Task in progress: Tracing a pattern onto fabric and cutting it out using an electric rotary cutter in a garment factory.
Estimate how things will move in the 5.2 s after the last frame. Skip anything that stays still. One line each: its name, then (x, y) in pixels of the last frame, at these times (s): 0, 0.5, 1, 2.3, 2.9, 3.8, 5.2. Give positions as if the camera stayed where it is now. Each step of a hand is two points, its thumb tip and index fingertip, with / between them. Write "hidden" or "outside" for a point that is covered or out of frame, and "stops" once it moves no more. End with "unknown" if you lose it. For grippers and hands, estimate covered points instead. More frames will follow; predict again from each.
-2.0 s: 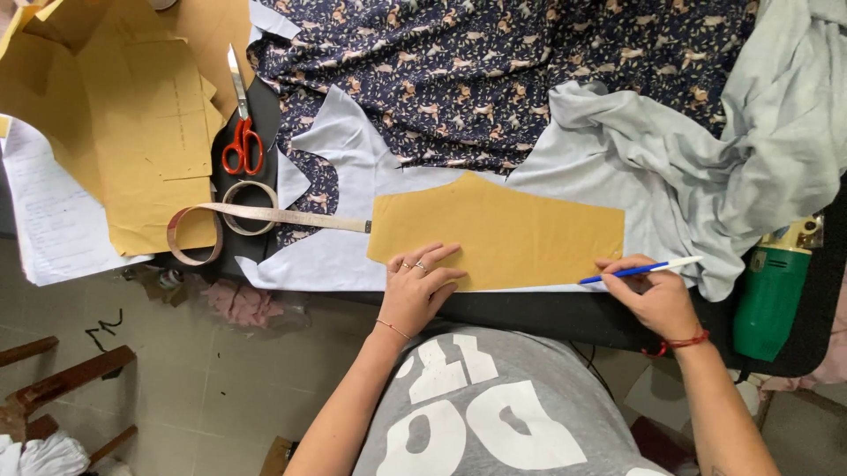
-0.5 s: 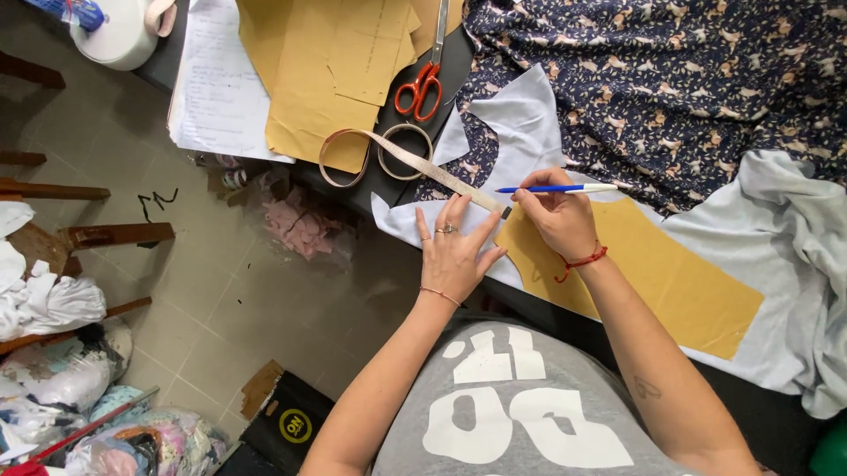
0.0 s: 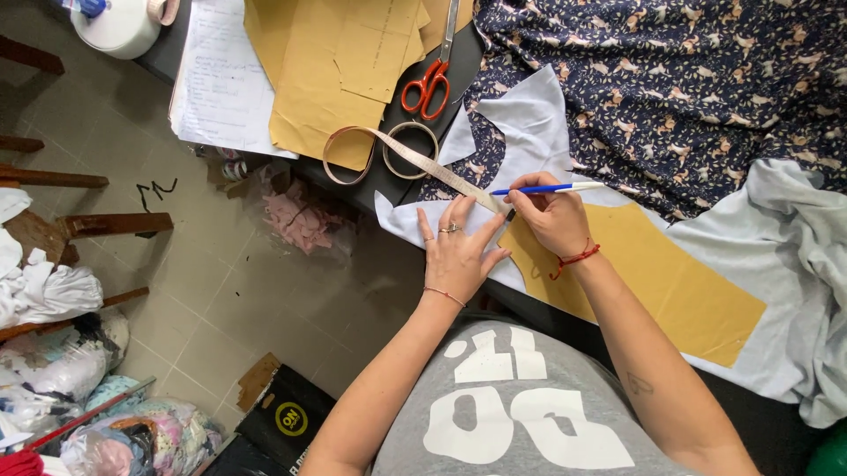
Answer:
yellow paper pattern piece: (635, 278) (635, 278) (635, 278) (635, 278) (621, 272) (610, 263) (598, 249)
blue and white pen: (545, 189) (542, 189) (620, 207) (706, 211) (792, 314) (756, 301) (520, 192)
left hand: (511, 250)/(501, 217) (511, 251)/(501, 217) (507, 255)/(497, 215) (536, 251)/(552, 224) (495, 229)/(488, 217) (483, 231)/(460, 221) (482, 229)/(459, 212)
right hand: (507, 193)/(509, 187) (508, 191)/(508, 186) (596, 184)/(589, 178) (672, 200)/(670, 201) (737, 323)/(759, 330) (710, 309)/(726, 311) (501, 203)/(499, 198)

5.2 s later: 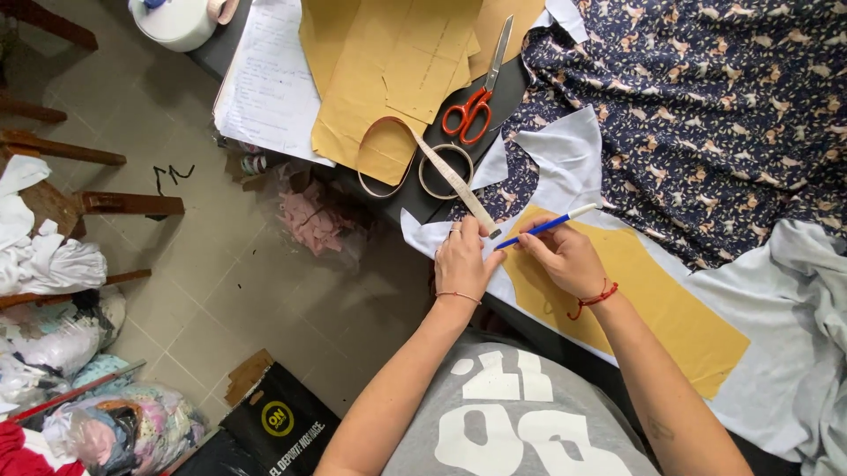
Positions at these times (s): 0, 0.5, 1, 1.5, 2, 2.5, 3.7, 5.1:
yellow paper pattern piece: (625, 294) (625, 294) (682, 315) (780, 472) outside outside hidden hidden
blue and white pen: (547, 225) (641, 204) (766, 369) (744, 223) stops
green electric rotary cutter: (836, 452) (836, 452) (836, 452) (836, 452) (836, 452) (836, 452) outside outside
left hand: (503, 255)/(482, 236) (508, 261)/(495, 238) (567, 284)/(547, 269) outside/(759, 450) outside outside (767, 466)/(766, 451) (756, 430)/(773, 434)
right hand: (526, 233)/(524, 227) (616, 208)/(614, 208) (746, 386)/(785, 384) outside outside outside outside outside

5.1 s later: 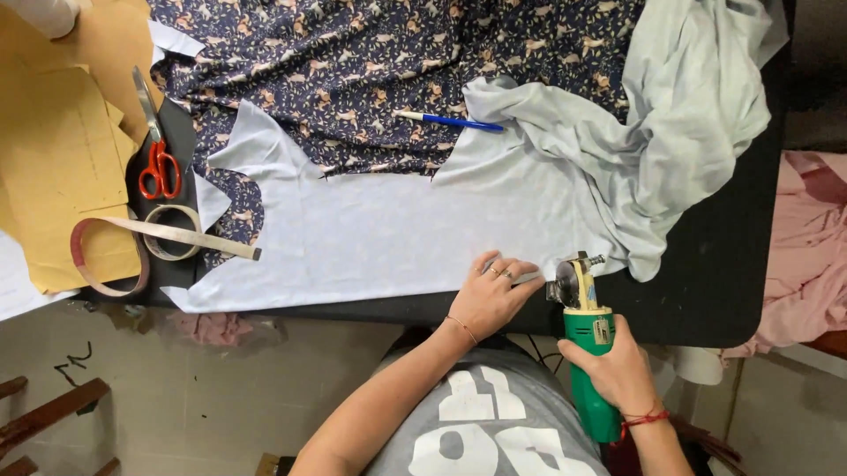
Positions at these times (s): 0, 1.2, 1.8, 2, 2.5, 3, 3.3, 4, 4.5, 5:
green electric rotary cutter: (589, 341) (629, 239) (596, 198) (575, 192) (509, 181) (460, 171) (459, 150) (428, 137) (435, 125) (427, 134)
left hand: (531, 284)/(541, 280) (521, 281)/(521, 287) (503, 262)/(506, 257) (502, 261)/(505, 257) (388, 245)/(391, 244) (389, 250)/(383, 235) (376, 252)/(373, 240) (374, 255)/(369, 242) (387, 250)/(384, 231) (392, 238)/(387, 218)
right hand: (562, 343)/(591, 336) (615, 265)/(620, 225) (605, 233)/(590, 193) (585, 228)/(569, 177) (516, 217)/(503, 171) (450, 213)/(463, 163) (466, 183)/(442, 129) (447, 159)/(417, 139) (457, 143)/(429, 126) (445, 155)/(410, 128)

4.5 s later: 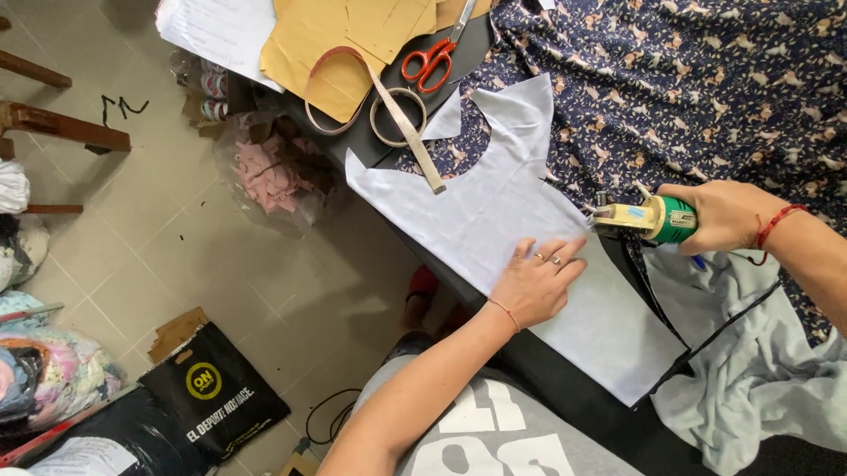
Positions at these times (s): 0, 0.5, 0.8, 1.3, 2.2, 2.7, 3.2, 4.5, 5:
green electric rotary cutter: (666, 221) (653, 221) (644, 224) (620, 221) (549, 179) (558, 193) (714, 438) (676, 413) (639, 387)
left hand: (557, 282)/(574, 268) (574, 278)/(588, 261) (574, 276)/(586, 262) (576, 271)/(592, 257) (576, 283)/(588, 262) (470, 208)/(482, 191) (529, 289)/(539, 262) (531, 336)/(545, 332) (464, 284)/(450, 252)
right hand: (680, 253)/(663, 219) (663, 252)/(644, 206) (654, 256)/(644, 222) (626, 258)/(625, 223) (547, 215)/(555, 178) (552, 234)/(564, 190) (707, 475)/(702, 415) (679, 457)/(676, 406) (642, 427)/(644, 380)

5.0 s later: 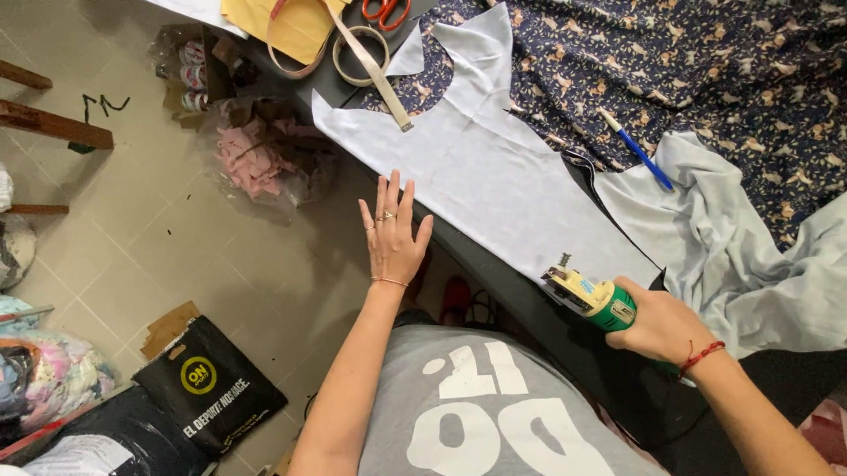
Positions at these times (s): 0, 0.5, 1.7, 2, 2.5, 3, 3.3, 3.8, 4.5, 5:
green electric rotary cutter: (607, 305) (555, 276) (461, 207) (442, 194) (405, 167) (341, 201) (332, 183) (361, 141) (404, 101) (459, 290)
left hand: (429, 215)/(412, 181) (429, 217)/(405, 180) (385, 201)/(367, 168) (349, 156)/(358, 142) (321, 113)/(330, 118) (363, 51)/(374, 53) (340, 108)/(344, 118) (349, 127)/(349, 130) (349, 126)/(348, 127) (364, 131)/(370, 124)
right hand: (611, 342)/(612, 300) (554, 312)/(566, 273) (463, 250)/(483, 215) (443, 233)/(464, 202) (406, 219)/(427, 196) (329, 200)/(360, 231) (327, 172)/(353, 215) (350, 122)/(394, 183) (389, 82)/(436, 142) (445, 284)/(468, 296)

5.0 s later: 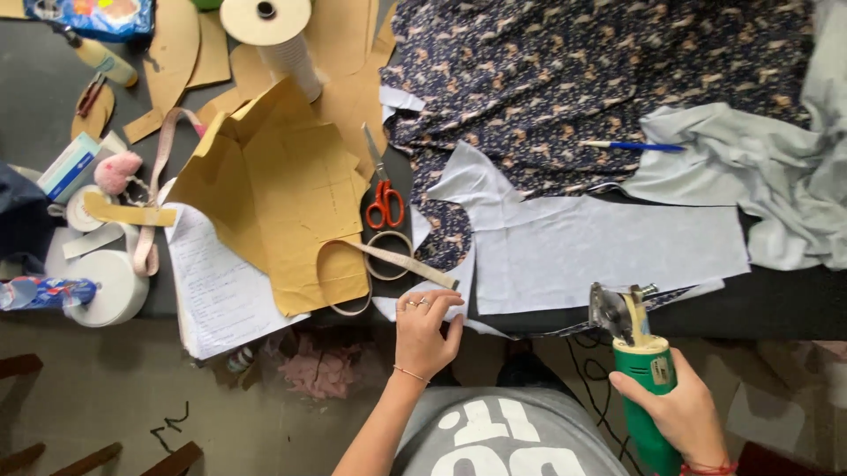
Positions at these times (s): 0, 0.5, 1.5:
green electric rotary cutter: (643, 370) outside outside
light blue fabric piece: (602, 251) (631, 256) (681, 245)
left hand: (459, 313)/(461, 305) (524, 281)/(498, 296) (623, 241)/(596, 220)
right hand: (620, 371)/(636, 359) (801, 345)/outside (826, 278)/outside

